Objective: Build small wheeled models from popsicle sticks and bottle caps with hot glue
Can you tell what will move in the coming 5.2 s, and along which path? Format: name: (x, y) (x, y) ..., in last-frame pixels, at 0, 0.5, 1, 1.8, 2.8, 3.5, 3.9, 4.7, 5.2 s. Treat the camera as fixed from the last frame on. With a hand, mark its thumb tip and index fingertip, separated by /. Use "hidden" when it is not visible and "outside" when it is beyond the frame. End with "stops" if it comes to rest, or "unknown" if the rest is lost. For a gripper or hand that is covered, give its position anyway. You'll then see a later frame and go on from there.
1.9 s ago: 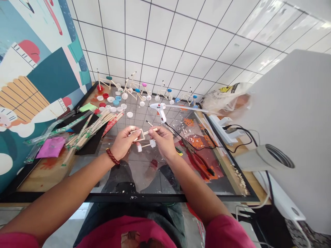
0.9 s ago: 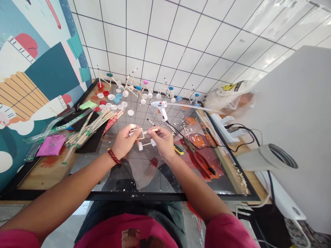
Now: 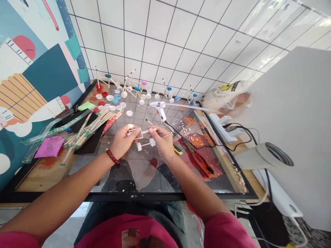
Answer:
left hand: (140, 129)/(139, 132) (141, 130)/(139, 132) (139, 127)/(137, 130) (140, 128)/(138, 130) (141, 131)/(140, 133) (142, 130)/(140, 132) (140, 128)/(138, 129) (147, 141)/(141, 124) (143, 130)/(141, 126)
right hand: (150, 130)/(147, 128) (153, 127)/(149, 126) (150, 130)/(149, 126) (150, 129)/(148, 127) (146, 132)/(146, 133) (146, 131)/(145, 132) (148, 131)/(147, 124) (153, 130)/(152, 123) (155, 128)/(153, 123)

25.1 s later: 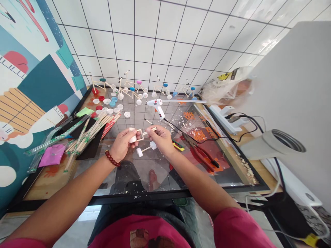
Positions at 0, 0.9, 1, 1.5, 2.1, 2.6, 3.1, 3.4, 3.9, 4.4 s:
left hand: (139, 130)/(139, 135) (138, 130)/(139, 135) (138, 130)/(139, 134) (139, 130)/(139, 135) (138, 130)/(139, 135) (138, 131)/(139, 135) (139, 130)/(139, 135) (138, 130)/(139, 135) (135, 129)/(136, 131) (136, 141)/(134, 129)
right hand: (147, 129)/(146, 131) (147, 130)/(146, 131) (147, 130)/(146, 131) (147, 130)/(146, 131) (146, 130)/(145, 131) (146, 130)/(146, 131) (146, 130)/(146, 131) (146, 130)/(145, 128) (146, 130)/(146, 124) (147, 136)/(146, 128)

